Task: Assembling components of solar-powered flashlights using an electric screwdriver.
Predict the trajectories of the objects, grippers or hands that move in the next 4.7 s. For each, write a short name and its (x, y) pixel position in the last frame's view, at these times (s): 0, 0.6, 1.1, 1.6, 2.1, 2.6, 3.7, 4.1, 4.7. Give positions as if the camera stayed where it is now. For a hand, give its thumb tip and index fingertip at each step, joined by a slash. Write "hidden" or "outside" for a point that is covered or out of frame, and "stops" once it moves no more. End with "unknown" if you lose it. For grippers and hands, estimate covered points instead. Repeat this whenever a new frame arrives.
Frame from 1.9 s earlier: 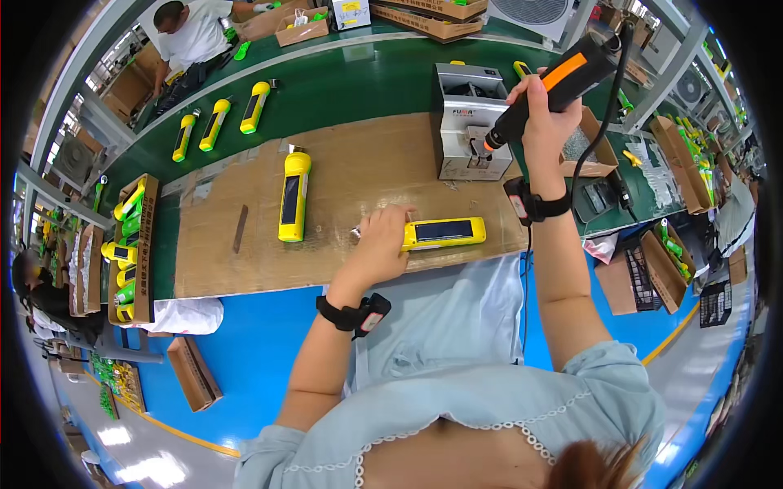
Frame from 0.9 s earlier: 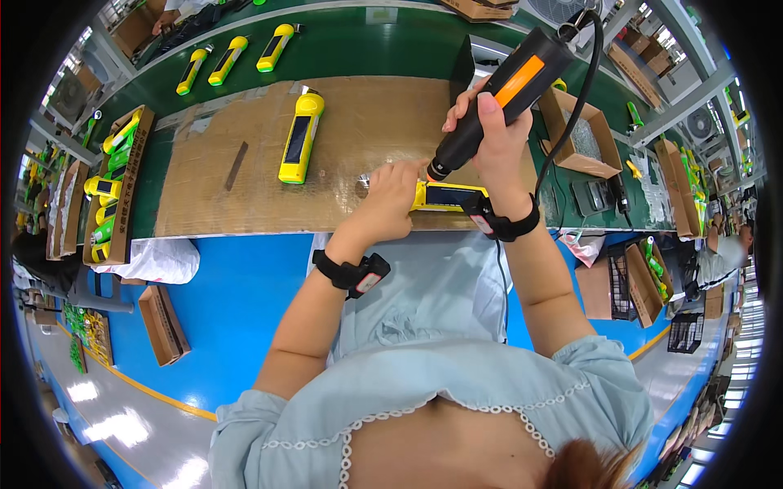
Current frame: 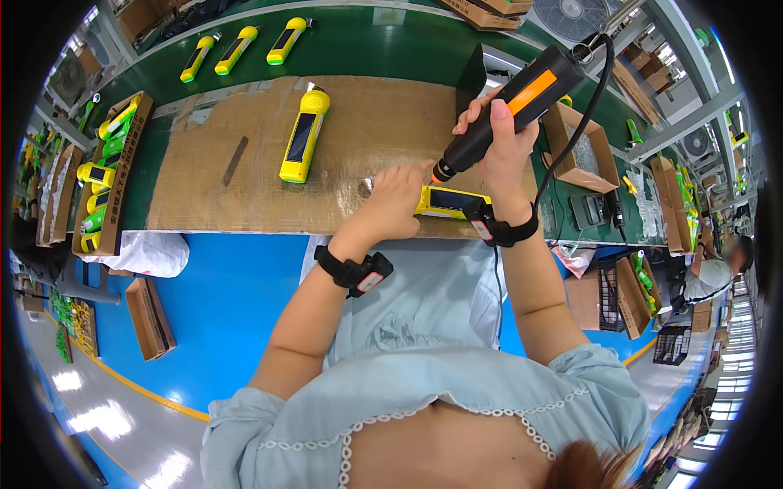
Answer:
black and orange electric screwdriver: (511, 110) (506, 112) (486, 109) (498, 122) (500, 125) (506, 103) (575, 162) (594, 105) (582, 134)
yellow solar flashlight: (440, 202) (440, 200) (440, 201) (440, 201) (441, 204) (440, 203) (441, 69) stops
yellow solar flashlight: (305, 134) (305, 134) (305, 134) (305, 134) (305, 134) (305, 134) (305, 130) (370, 187) (420, 186)
left hand: (407, 214)/(430, 163) (409, 212)/(432, 164) (410, 213)/(428, 169) (410, 206)/(425, 164) (412, 211)/(428, 168) (413, 211)/(428, 166) (336, 145)/(318, 122) (392, 235)/(389, 190) (451, 207)/(445, 176)
right hand: (492, 98)/(487, 97) (501, 104)/(490, 95) (461, 113)/(456, 105) (484, 123)/(476, 108) (485, 131)/(481, 110) (485, 98)/(480, 90) (555, 164)/(556, 147) (577, 92)/(582, 88) (575, 127)/(561, 111)

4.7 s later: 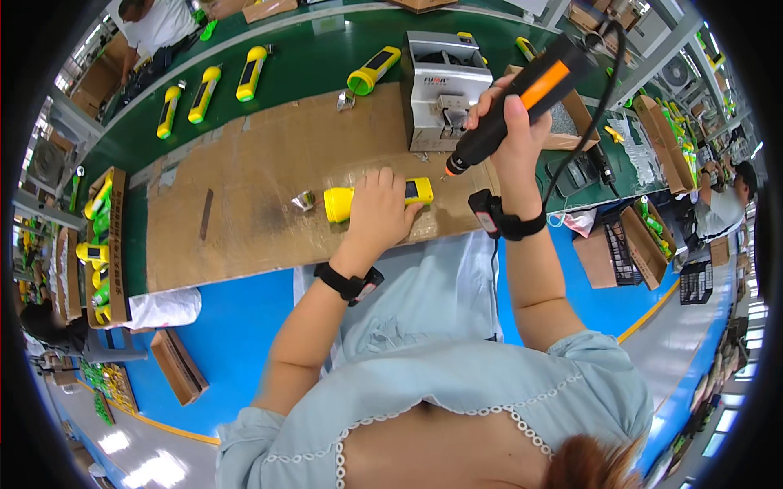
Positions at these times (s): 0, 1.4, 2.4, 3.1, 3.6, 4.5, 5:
black and orange electric screwdriver: (524, 103) (479, 128) (515, 58) (501, 107) (467, 106) (535, 70) (505, 61)
left hand: (417, 209)/(402, 179) (424, 207)/(400, 188) (432, 208)/(420, 183) (431, 204)/(421, 177) (431, 205)/(420, 179) (427, 209)/(421, 183) (378, 212)/(364, 177)
right hand: (510, 98)/(496, 82) (447, 130)/(460, 116) (503, 38)/(512, 39) (489, 91)/(487, 84) (450, 101)/(449, 96) (527, 51)/(526, 47) (491, 46)/(495, 48)

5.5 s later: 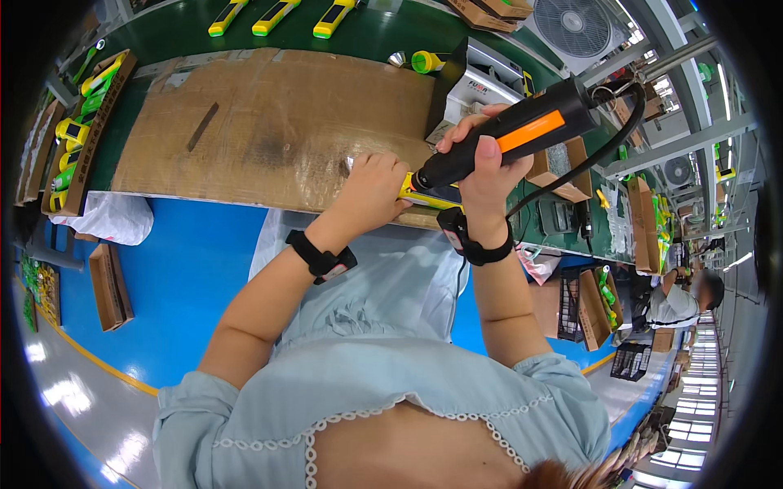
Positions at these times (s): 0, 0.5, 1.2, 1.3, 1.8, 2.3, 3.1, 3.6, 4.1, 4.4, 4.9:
black and orange electric screwdriver: (508, 134) (488, 134) (522, 137) (534, 139) (576, 119) (570, 99) (532, 141) (514, 147) (494, 139) (505, 140) (558, 101)
yellow solar flashlight: (414, 187) (412, 191) (420, 191) (421, 192) (433, 191) (433, 191) (422, 189) (416, 192) (414, 189) (415, 188) (426, 190)
left hand: (405, 205)/(407, 174) (407, 203)/(408, 177) (412, 190)/(413, 177) (416, 193)/(415, 184) (489, 66)/(483, 59) (457, 85)/(455, 73) (411, 204)/(410, 174) (409, 204)/(412, 173) (410, 206)/(410, 174) (408, 207)/(408, 174) (393, 205)/(405, 173)
right hand: (479, 137)/(486, 107) (450, 135)/(465, 117) (512, 133)/(507, 112) (525, 137)/(517, 115) (563, 96)/(568, 100) (553, 79)/(564, 85) (522, 134)/(512, 114) (493, 143)/(498, 126) (451, 145)/(464, 126) (477, 140)/(489, 123) (541, 82)/(552, 86)

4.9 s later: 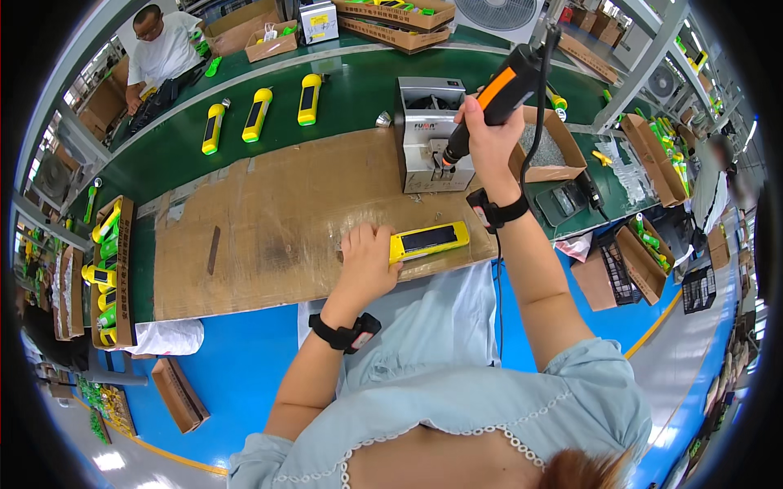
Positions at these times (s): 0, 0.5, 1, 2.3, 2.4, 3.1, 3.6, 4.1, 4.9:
black and orange electric screwdriver: (492, 104) (473, 137) (434, 149) (481, 131) (473, 126) (478, 140) (507, 135) (504, 101) (506, 181)
yellow solar flashlight: (414, 243) (410, 245) (399, 246) (372, 94) stops
yellow solar flashlight: (308, 99) (308, 99) (308, 99) (308, 99) (308, 99) (298, 167) (354, 247) (383, 243) (378, 243)
yellow solar flashlight: (257, 115) (257, 115) (257, 115) (257, 115) (257, 115) (273, 192) (278, 221) stops
left hand: (396, 263)/(393, 232) (389, 265)/(389, 230) (383, 261)/(391, 227) (348, 110)/(316, 114) (330, 111)/(298, 112) (313, 215)/(287, 205) (395, 290)/(392, 245) (436, 250)/(410, 228) (431, 243)/(409, 225)
right hand: (467, 96)/(480, 92) (450, 131)/(447, 124) (402, 162)/(405, 149) (451, 158)/(457, 127) (444, 152)/(449, 124) (472, 145)/(472, 123) (503, 121)/(506, 109) (490, 81)/(491, 85) (485, 187)/(482, 163)

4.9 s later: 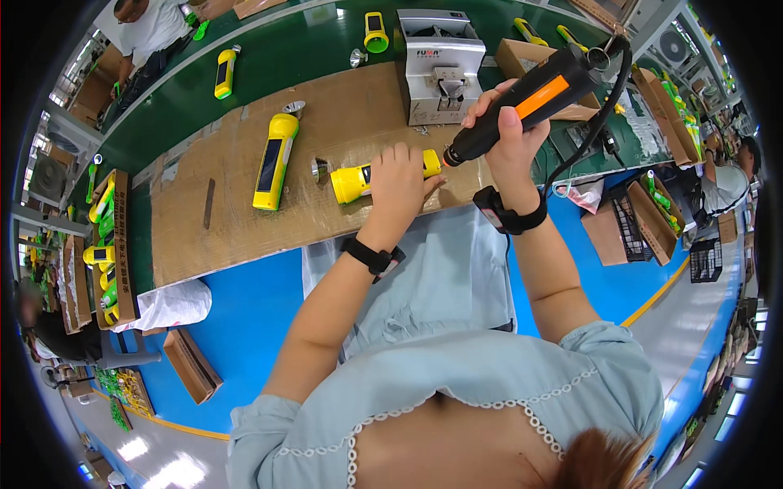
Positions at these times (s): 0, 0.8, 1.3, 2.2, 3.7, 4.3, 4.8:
black and orange electric screwdriver: (524, 104) (524, 85) (497, 21) (467, 70) (434, 86) (435, 92) (544, 58)
yellow solar flashlight: (384, 175) (388, 178) (387, 176) (388, 173) (393, 174) (394, 172) (402, 172)
left hand: (441, 180)/(417, 161) (443, 183)/(418, 162) (443, 181)/(420, 160) (442, 178)/(420, 157) (396, 192)/(379, 163) (401, 185)/(382, 162) (407, 89)/(400, 85)
right hand: (502, 107)/(496, 86) (512, 74)/(506, 65) (473, 8)/(480, 15) (440, 73)/(441, 70) (409, 94)/(405, 83) (443, 92)/(413, 81) (550, 52)/(524, 36)

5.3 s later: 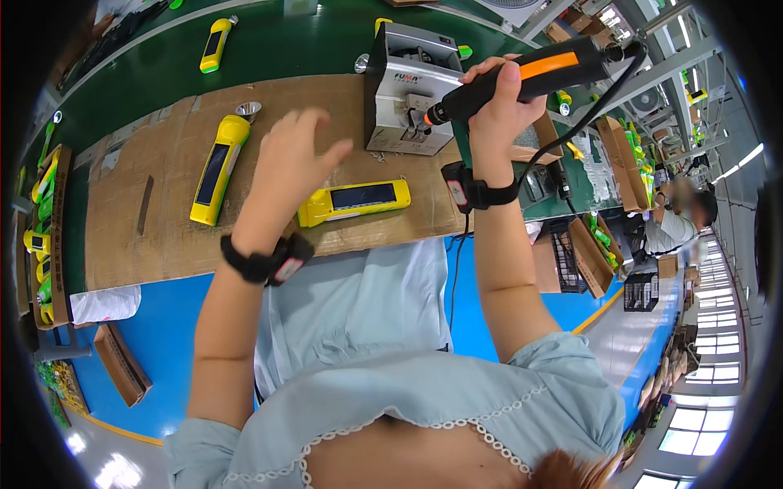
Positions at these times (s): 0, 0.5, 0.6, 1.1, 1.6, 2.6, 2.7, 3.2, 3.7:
black and orange electric screwdriver: (516, 81) (467, 122) (440, 149) (431, 151) (391, 133) (506, 63) (500, 54) (476, 91) (451, 119)
left hand: (343, 145)/(326, 120) (343, 222)/(331, 185) (347, 221)/(336, 187) (345, 220)/(337, 189) (340, 216)/(330, 191) (343, 223)/(335, 193) (344, 223)/(336, 192) (342, 221)/(329, 191) (347, 220)/(336, 191)
right hand: (506, 62)/(510, 61) (487, 113)/(453, 88) (458, 161)/(428, 102) (432, 165)/(415, 116) (333, 182)/(355, 147) (489, 41)/(487, 50) (475, 37)/(474, 49) (454, 97)/(439, 81) (487, 102)/(449, 77)

